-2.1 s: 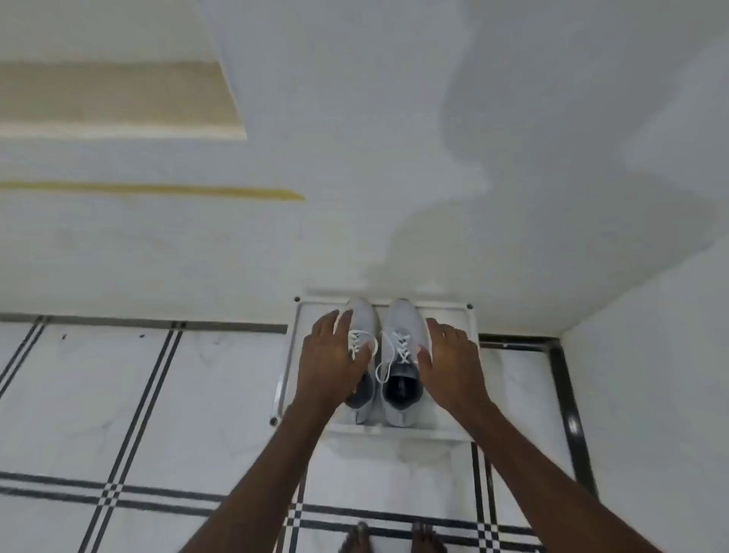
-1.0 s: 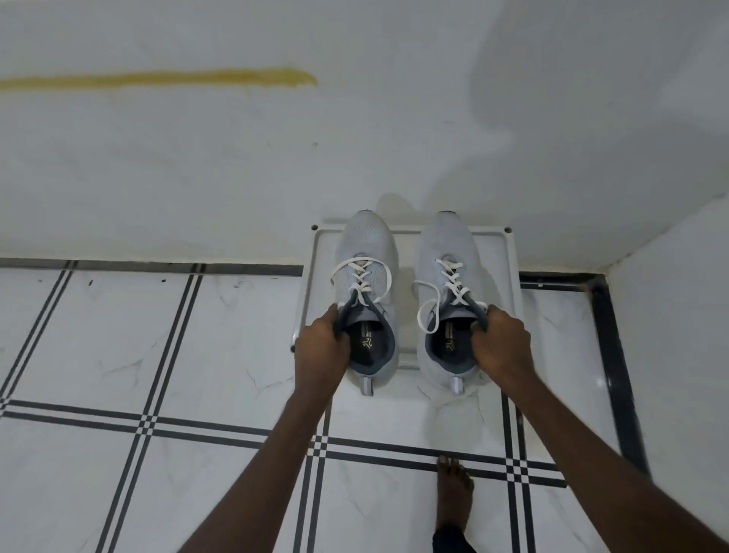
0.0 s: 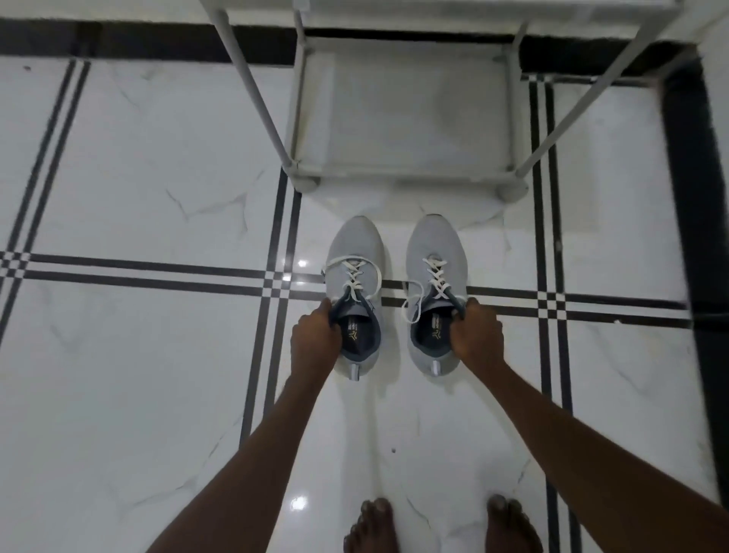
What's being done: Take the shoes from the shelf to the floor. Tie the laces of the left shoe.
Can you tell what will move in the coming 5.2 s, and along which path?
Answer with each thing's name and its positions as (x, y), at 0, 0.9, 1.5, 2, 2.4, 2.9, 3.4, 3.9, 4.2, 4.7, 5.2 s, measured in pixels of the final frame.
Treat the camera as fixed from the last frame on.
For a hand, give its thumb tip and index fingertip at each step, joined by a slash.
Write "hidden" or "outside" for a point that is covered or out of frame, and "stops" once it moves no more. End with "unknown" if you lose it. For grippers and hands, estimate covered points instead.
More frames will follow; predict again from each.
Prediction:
grey sneaker with white laces: (354, 295) (340, 285) (313, 286) (312, 292) (314, 288) (313, 290) stops
left hand: (325, 323)/(334, 312) (322, 305)/(314, 324) (279, 284)/(277, 297) (277, 279)/(280, 287) (297, 281)/(289, 286) (287, 289)/(279, 302) (246, 271)/(241, 278) (310, 265)/(317, 263) (306, 263)/(307, 265) (296, 266)/(303, 261) (231, 288)/(235, 288)
right hand: (462, 318)/(463, 316) (344, 293)/(348, 278) (356, 283)/(373, 293) (321, 278)/(338, 295) (318, 285)/(326, 304) (347, 284)/(355, 299) (337, 254)/(346, 258) (311, 234)/(302, 237) (326, 236)/(327, 237) (303, 276)/(293, 273) (365, 242)/(366, 250)

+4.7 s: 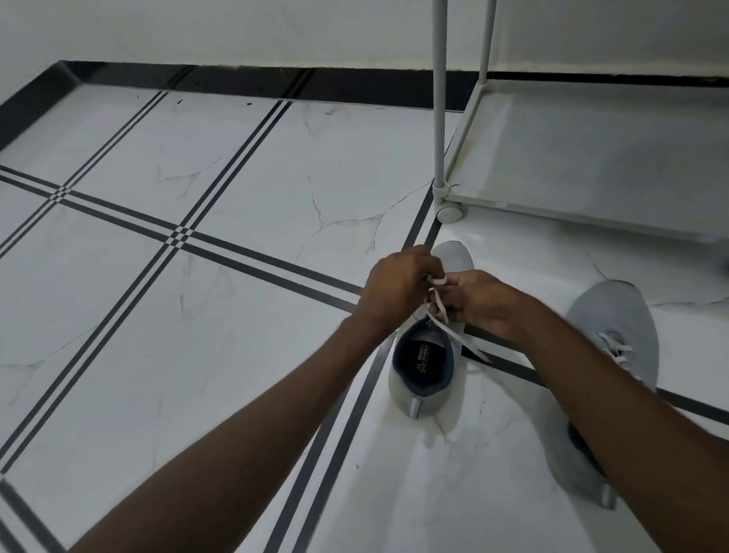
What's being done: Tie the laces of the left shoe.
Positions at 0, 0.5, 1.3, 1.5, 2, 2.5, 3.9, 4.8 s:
grey sneaker with white laces: (431, 327) (430, 327) (428, 332) (425, 341) stops
left hand: (428, 284)/(437, 280) (344, 294)/(348, 296) (412, 316)/(406, 320) (398, 338)/(391, 357) (363, 300)/(365, 316) (417, 291)/(427, 292) (431, 319)/(429, 315) (366, 332)/(362, 342)
right hand: (432, 298)/(420, 293) (524, 277)/(521, 290) (449, 324)/(462, 351) (465, 333)/(481, 358) (470, 317)/(463, 335) (449, 302)/(426, 300) (449, 319)/(431, 319) (484, 340)/(495, 354)

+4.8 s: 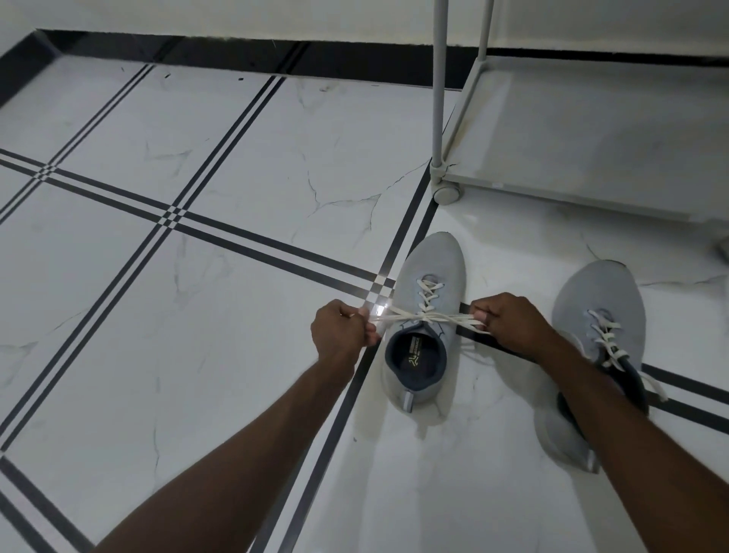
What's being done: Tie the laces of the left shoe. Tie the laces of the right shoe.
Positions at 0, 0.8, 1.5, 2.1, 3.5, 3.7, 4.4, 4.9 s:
grey sneaker with white laces: (424, 319) (420, 316) (420, 319) (441, 322) stops
grey sneaker with white laces: (598, 359) (598, 359) (598, 359) (623, 358) (616, 351) (608, 350) (594, 354) (625, 355)
left hand: (362, 309)/(358, 319) (415, 317)/(403, 304) (404, 315)/(391, 329) (597, 332)/(589, 317) (555, 326)/(540, 336) (562, 340)/(542, 345) (511, 329)/(499, 336) (596, 273)/(591, 278)
right hand: (479, 317)/(489, 330) (434, 318)/(433, 298) (427, 313)/(447, 333) (613, 328)/(620, 324) (705, 373)/(696, 391) (671, 390)/(680, 410) (643, 368)/(676, 405) (674, 292)/(677, 302)

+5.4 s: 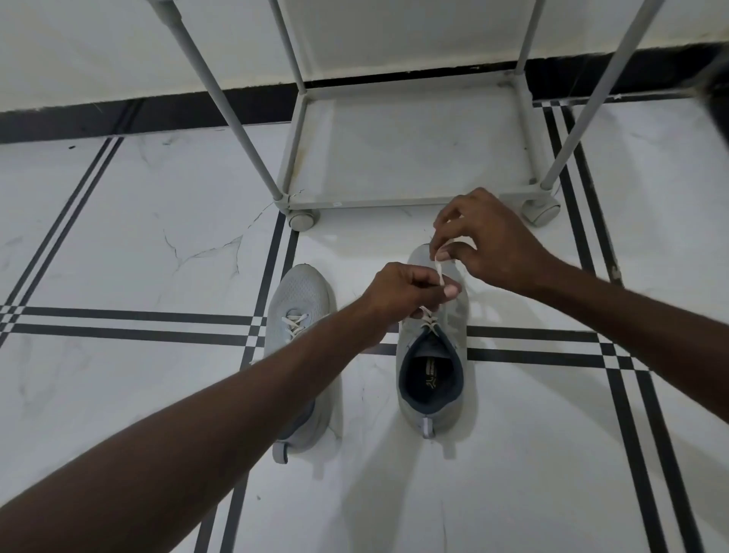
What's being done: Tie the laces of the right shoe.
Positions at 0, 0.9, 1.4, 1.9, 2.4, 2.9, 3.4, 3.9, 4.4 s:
left hand: (454, 288)/(453, 290) (431, 281)/(447, 270) (371, 309)/(362, 296) (412, 319)/(411, 315) (405, 332)/(395, 341) (393, 341)/(384, 362) (382, 300)/(386, 317) (423, 306)/(438, 303) (438, 312)/(446, 318)
right hand: (439, 253)/(431, 252) (430, 301)/(424, 306) (497, 282)/(533, 301) (450, 315)/(452, 321) (458, 324)/(472, 345) (461, 338)/(486, 359) (492, 299)/(492, 319) (456, 309)/(433, 299) (446, 312)/(434, 296)

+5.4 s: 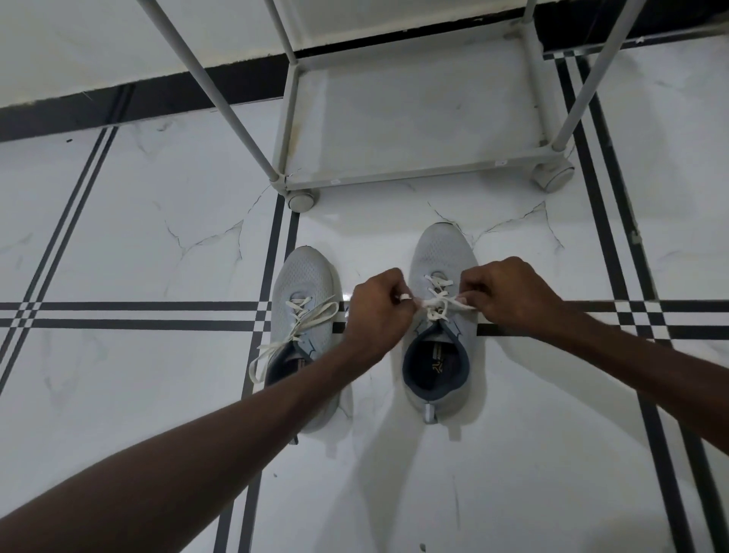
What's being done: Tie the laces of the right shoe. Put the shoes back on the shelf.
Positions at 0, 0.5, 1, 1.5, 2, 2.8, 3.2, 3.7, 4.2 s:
grey sneaker with white laces: (302, 336) (302, 336) (302, 336) (302, 336) (302, 336) (329, 345) (218, 222) hidden hidden
grey sneaker with white laces: (440, 320) (439, 322) (441, 322) (444, 322) (437, 336) (404, 335) (423, 220) hidden hidden
left hand: (412, 297)/(402, 301) (373, 332)/(376, 352) (376, 323)/(386, 339) (422, 331)/(413, 311) (419, 331)/(394, 329) (315, 388)/(311, 368) (185, 353)/(217, 292) unknown
right hand: (462, 297)/(467, 302) (479, 307)/(495, 326) (499, 320)/(495, 322) (451, 325)/(444, 302) (444, 323)/(452, 301) (424, 362)/(433, 333) (488, 286)/(486, 238) unknown

